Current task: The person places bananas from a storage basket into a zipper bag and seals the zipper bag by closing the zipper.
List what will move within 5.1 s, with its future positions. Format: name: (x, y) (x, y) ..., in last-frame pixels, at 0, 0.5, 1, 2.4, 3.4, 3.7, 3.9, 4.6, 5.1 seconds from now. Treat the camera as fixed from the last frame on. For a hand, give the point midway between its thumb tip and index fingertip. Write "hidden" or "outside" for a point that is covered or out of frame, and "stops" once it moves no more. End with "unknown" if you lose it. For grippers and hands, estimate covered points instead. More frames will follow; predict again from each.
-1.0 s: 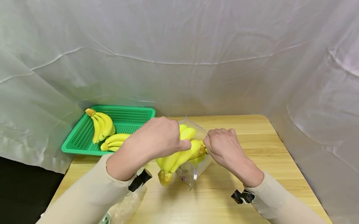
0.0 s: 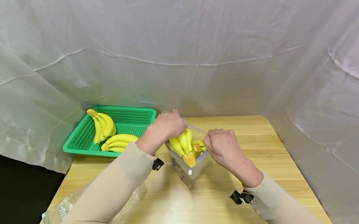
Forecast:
yellow banana bunch: (182, 145) (188, 144) (192, 148) (197, 146) (198, 155) (196, 152) (202, 154) (194, 159) (198, 161)
yellow banana bunch: (198, 147) (198, 147) (198, 147) (205, 140) (197, 138) (194, 136) (201, 175) (192, 145) (200, 147)
purple-zipper bag with pink cartoon print: (190, 160) (190, 158) (191, 158) (197, 154) (197, 155) (196, 154) (199, 157) (193, 163) (196, 165)
left hand: (180, 118) (186, 121) (193, 146) (183, 127) (179, 134) (174, 130) (168, 132) (162, 148) (201, 149)
right hand: (212, 142) (215, 139) (215, 141) (218, 127) (221, 154) (229, 157) (238, 147) (225, 150) (225, 150)

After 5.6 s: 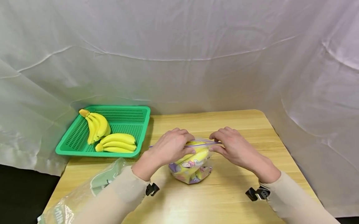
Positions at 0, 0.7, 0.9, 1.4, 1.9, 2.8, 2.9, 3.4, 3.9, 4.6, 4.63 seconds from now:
yellow banana bunch: (194, 156) (195, 157) (195, 158) (191, 170) (191, 171) (191, 171) (191, 172) (196, 164) (201, 156) stops
purple-zipper bag with pink cartoon print: (192, 161) (191, 162) (191, 162) (190, 163) (186, 160) (188, 161) (188, 161) (190, 162) (197, 160) (200, 158) (201, 158)
left hand: (196, 147) (196, 146) (197, 146) (207, 146) (218, 145) (208, 144) (208, 144) (206, 146) (194, 145) (184, 141) (183, 141)
right hand: (212, 146) (214, 148) (219, 147) (219, 147) (220, 147) (217, 146) (216, 145) (221, 146) (228, 143) (236, 141) (236, 141)

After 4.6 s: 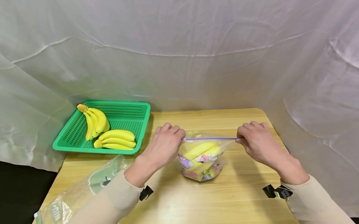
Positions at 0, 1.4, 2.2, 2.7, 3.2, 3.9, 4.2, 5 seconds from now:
yellow banana bunch: (201, 153) (201, 135) (198, 125) (202, 127) (201, 124) (203, 121) (206, 120) (227, 118)
yellow banana bunch: hidden (207, 158) hidden hidden hidden hidden hidden (212, 131)
purple-zipper bag with pink cartoon print: (202, 157) (203, 142) (198, 133) (203, 134) (201, 132) (203, 130) (206, 129) (224, 127)
left hand: (184, 139) (180, 123) (193, 123) (197, 127) (192, 128) (192, 136) (189, 136) (149, 136)
right hand: (238, 141) (232, 120) (207, 130) (215, 135) (201, 136) (198, 133) (204, 131) (228, 132)

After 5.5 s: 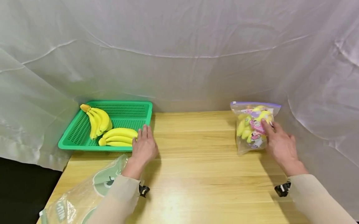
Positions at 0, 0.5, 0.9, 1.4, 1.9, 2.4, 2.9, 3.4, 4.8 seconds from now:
yellow banana bunch: (260, 118) (259, 121) (268, 118) stops
purple-zipper bag with pink cartoon print: (254, 126) (254, 128) (263, 126) stops
clear zipper bag with green print: (94, 195) (94, 195) (94, 195) (94, 195) (94, 195) (94, 197) (110, 196) (138, 189) (187, 176)
right hand: (264, 128) (257, 126) (265, 124) (267, 126) (267, 129) (263, 131) (261, 133) (260, 133) (224, 145)

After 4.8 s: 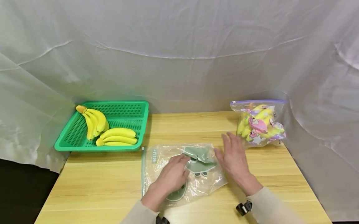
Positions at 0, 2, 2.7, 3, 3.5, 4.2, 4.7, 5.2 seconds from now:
clear zipper bag with green print: (184, 174) (210, 165) (210, 164) (210, 164) (212, 162) (175, 137) (189, 146) (193, 148)
left hand: (190, 164) (181, 167) (165, 165) (164, 167) (168, 160) (158, 135) (174, 138) (186, 146)

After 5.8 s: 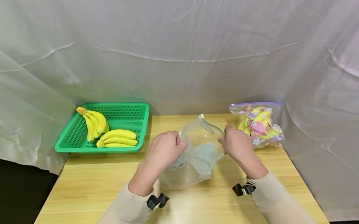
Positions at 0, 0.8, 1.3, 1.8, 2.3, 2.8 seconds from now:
clear zipper bag with green print: (194, 154) (186, 163) (184, 162) (190, 165) (187, 161) (187, 160)
left hand: (179, 145) (179, 151) (180, 154) (181, 155) (182, 153) (183, 156)
right hand: (223, 139) (211, 146) (206, 146) (206, 149) (210, 150) (210, 150)

